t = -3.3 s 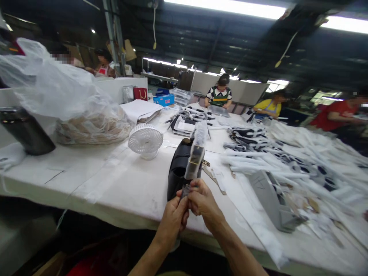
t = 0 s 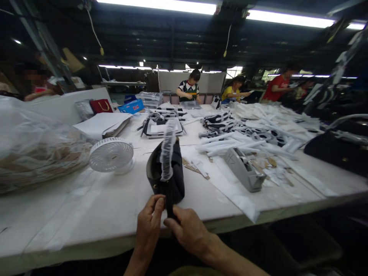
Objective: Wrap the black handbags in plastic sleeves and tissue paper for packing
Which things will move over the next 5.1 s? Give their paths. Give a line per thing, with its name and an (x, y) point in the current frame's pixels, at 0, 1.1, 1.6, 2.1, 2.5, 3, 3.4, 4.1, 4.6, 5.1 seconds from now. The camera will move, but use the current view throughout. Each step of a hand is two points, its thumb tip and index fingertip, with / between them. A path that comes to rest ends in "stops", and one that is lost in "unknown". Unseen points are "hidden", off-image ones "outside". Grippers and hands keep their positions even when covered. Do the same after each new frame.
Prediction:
black handbag: (167, 175) (166, 168) (165, 173) (165, 178) (165, 178) (165, 178) (165, 178) (165, 179) (166, 177) (156, 181)
translucent plastic sleeve: hidden hidden hidden (250, 227) (210, 254) (176, 257) outside (141, 256) (144, 252) (150, 249)
left hand: (162, 197)/(162, 196) (170, 189)/(168, 196) unknown
right hand: (167, 220)/(167, 219) (271, 181)/(271, 184) (270, 180)/(268, 182) (258, 238)/(259, 239) (211, 238)/(208, 239) (186, 213)/(186, 207) (170, 214)/(176, 215) (169, 214)/(175, 209) (169, 206)/(178, 197) (162, 214)/(168, 215)

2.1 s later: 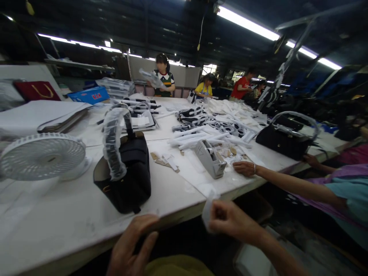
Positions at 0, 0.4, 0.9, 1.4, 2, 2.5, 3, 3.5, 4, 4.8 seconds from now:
black handbag: (125, 174) (125, 174) (125, 174) (125, 174) (126, 179) (127, 177) (107, 184) (107, 184) (113, 180) (112, 174)
translucent plastic sleeve: (208, 212) (167, 250) (117, 272) outside outside (91, 270) (99, 264) (102, 268) (115, 252) (122, 225)
right hand: (214, 220)/(215, 221) (168, 234)/(166, 236) (147, 213)/(149, 206) (131, 217)/(139, 216) (128, 217)/(138, 210) (129, 209)/(142, 196) (111, 222)/(123, 220) (105, 227)/(118, 226) (124, 205)/(126, 209) (111, 188)/(120, 195)

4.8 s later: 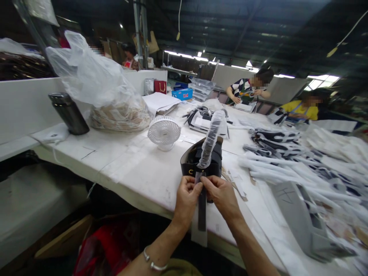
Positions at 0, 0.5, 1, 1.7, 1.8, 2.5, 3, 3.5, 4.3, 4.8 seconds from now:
black handbag: (201, 165) (199, 165) (198, 163) (199, 165) (199, 166) (202, 165) (213, 169) (212, 171) (213, 171) hidden
translucent plastic sleeve: (201, 214) (198, 212) (198, 218) (202, 212) (201, 208) (195, 221) (201, 190) (202, 189) (203, 189) hidden
left hand: (200, 181)/(195, 183) (201, 183)/(199, 188) (198, 187)/(203, 184) (198, 196)/(200, 187) (195, 202)/(197, 200) (201, 182)/(202, 195) (211, 185)/(204, 186) stops
right hand: (201, 177)/(201, 186) (202, 172)/(208, 188) (202, 174)/(204, 187) (200, 171)/(207, 185) (201, 170)/(207, 186) (200, 175)/(206, 190) (218, 173)/(215, 183) (336, 229)/(342, 245) unknown

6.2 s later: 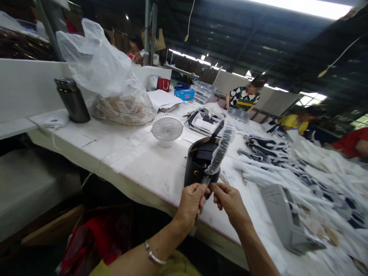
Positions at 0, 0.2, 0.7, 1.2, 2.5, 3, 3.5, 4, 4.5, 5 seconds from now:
black handbag: (202, 164) (203, 163) (203, 164) (203, 161) (203, 169) (202, 171) (202, 172) (201, 167) (193, 169) (198, 182)
translucent plastic sleeve: (198, 209) (200, 209) (202, 188) (200, 190) (202, 191) (198, 199) (195, 209) (261, 239) stops
left hand: (207, 182)/(207, 193) (207, 183)/(206, 194) (206, 184)/(204, 194) (205, 186)/(206, 192) (204, 191)/(204, 203) unknown
right hand: (208, 182)/(209, 190) (210, 184)/(205, 189) (212, 183)/(210, 189) (206, 175)/(207, 183) (203, 179)/(205, 186) unknown

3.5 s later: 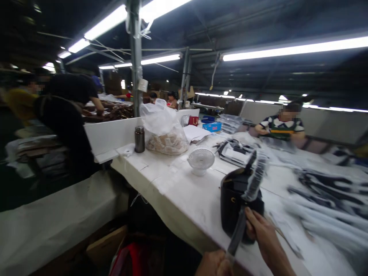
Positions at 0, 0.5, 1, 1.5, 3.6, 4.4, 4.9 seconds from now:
black handbag: (240, 203) (239, 198) (230, 198) (238, 212) (276, 225) (252, 225) (247, 225)
translucent plastic sleeve: (236, 236) outside stops
left hand: (231, 261)/(231, 274) (214, 219)/(211, 215) (210, 191)/(214, 196) (220, 220)/(219, 217) (244, 181)/(238, 184) (224, 187)/(224, 184) (237, 224)/(230, 211)
right hand: (244, 208)/(246, 221) (277, 208)/(272, 211) (240, 220)/(235, 218) (267, 234)/(258, 219) (291, 263)/(309, 255) (303, 249)/(319, 238) (243, 237)/(242, 226)

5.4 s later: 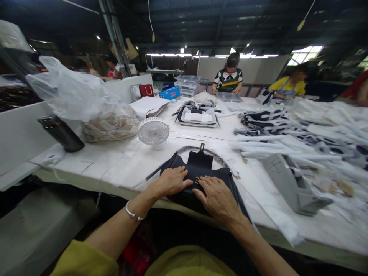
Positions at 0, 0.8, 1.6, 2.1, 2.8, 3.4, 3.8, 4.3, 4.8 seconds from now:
black handbag: (198, 182) (199, 186) (197, 182) (197, 179) (196, 176) (195, 175) (192, 185) (192, 186) (193, 183)
left hand: (191, 182)/(188, 174) (192, 183)/(189, 185) (175, 194)/(182, 178) (181, 195)/(190, 178) (190, 204)/(191, 177) (187, 171)/(186, 167) (187, 190)/(186, 174) (183, 173)/(182, 172) (185, 169)/(183, 169)
right hand: (196, 191)/(196, 182) (197, 181)/(195, 182) (206, 208)/(201, 190) (209, 199)/(198, 180) (194, 203)/(192, 184) (191, 182)/(193, 169) (190, 192)/(190, 179) (195, 177)/(192, 172) (190, 184)/(188, 174)

